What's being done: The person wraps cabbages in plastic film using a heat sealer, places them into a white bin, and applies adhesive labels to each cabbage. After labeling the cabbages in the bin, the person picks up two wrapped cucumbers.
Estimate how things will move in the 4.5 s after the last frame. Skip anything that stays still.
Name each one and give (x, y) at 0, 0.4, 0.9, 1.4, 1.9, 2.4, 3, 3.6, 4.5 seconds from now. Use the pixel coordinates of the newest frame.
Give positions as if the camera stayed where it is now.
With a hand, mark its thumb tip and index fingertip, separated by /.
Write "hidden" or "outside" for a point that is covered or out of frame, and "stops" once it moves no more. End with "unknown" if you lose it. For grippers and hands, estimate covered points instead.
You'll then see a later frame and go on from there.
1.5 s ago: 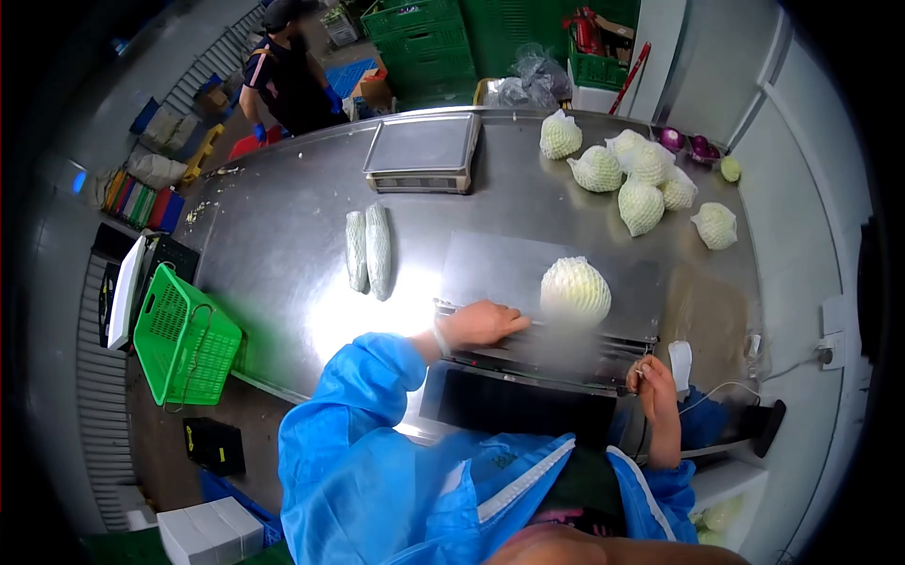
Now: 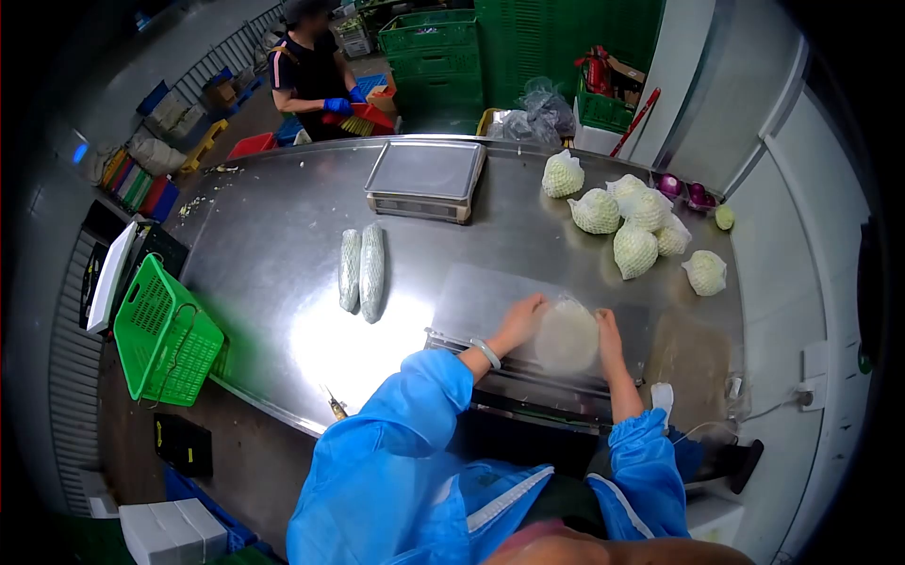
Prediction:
cabbage in white foam net: (566, 335) (566, 336) (567, 337) (548, 451) (532, 467) (533, 466) (535, 533) (517, 477) (532, 445)
clear plastic film sheet: (566, 325) (565, 326) (568, 330) (548, 445) (532, 464) (533, 465) (538, 530) (520, 475) (534, 445)
left hand: (548, 305)/(544, 306) (541, 308)/(542, 301) (549, 376)/(557, 302) (535, 435)/(530, 458) (490, 448)/(492, 468) (512, 449)/(510, 444) (544, 490)/(557, 502) (466, 401)/(467, 392) (376, 298)/(355, 272)
right hand: (599, 315)/(593, 316) (601, 317)/(592, 316) (569, 370)/(591, 315) (579, 468)/(572, 447) (584, 463)/(573, 480) (560, 454)/(564, 455) (556, 514)/(554, 505) (538, 495)/(537, 457) (573, 457)/(548, 434)

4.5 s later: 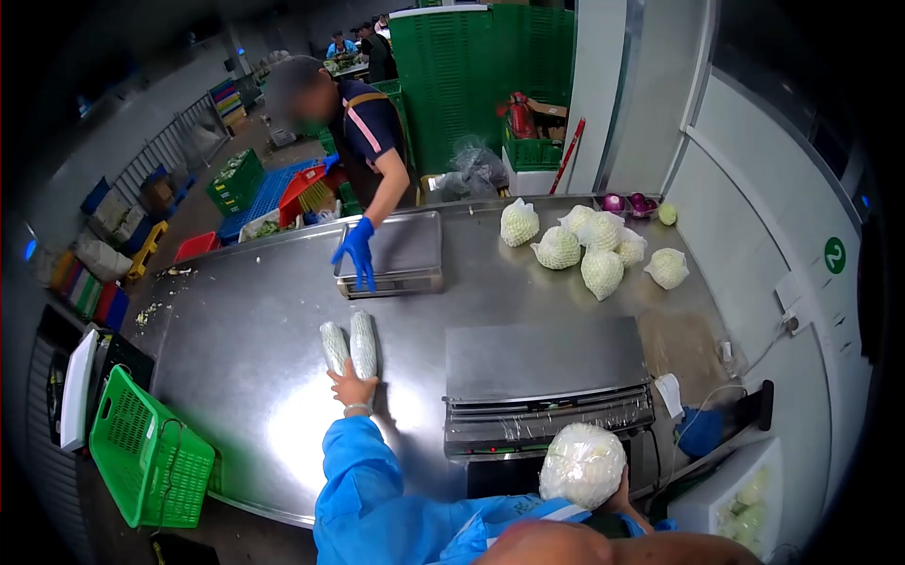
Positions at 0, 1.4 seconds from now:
cabbage in white foam net: (583, 466) (600, 494)
clear plastic film sheet: (583, 466) (600, 494)
left hand: (374, 382)/(346, 361) (355, 456)/(383, 387)
right hand: (623, 460)/(590, 453) (635, 489)/(605, 472)

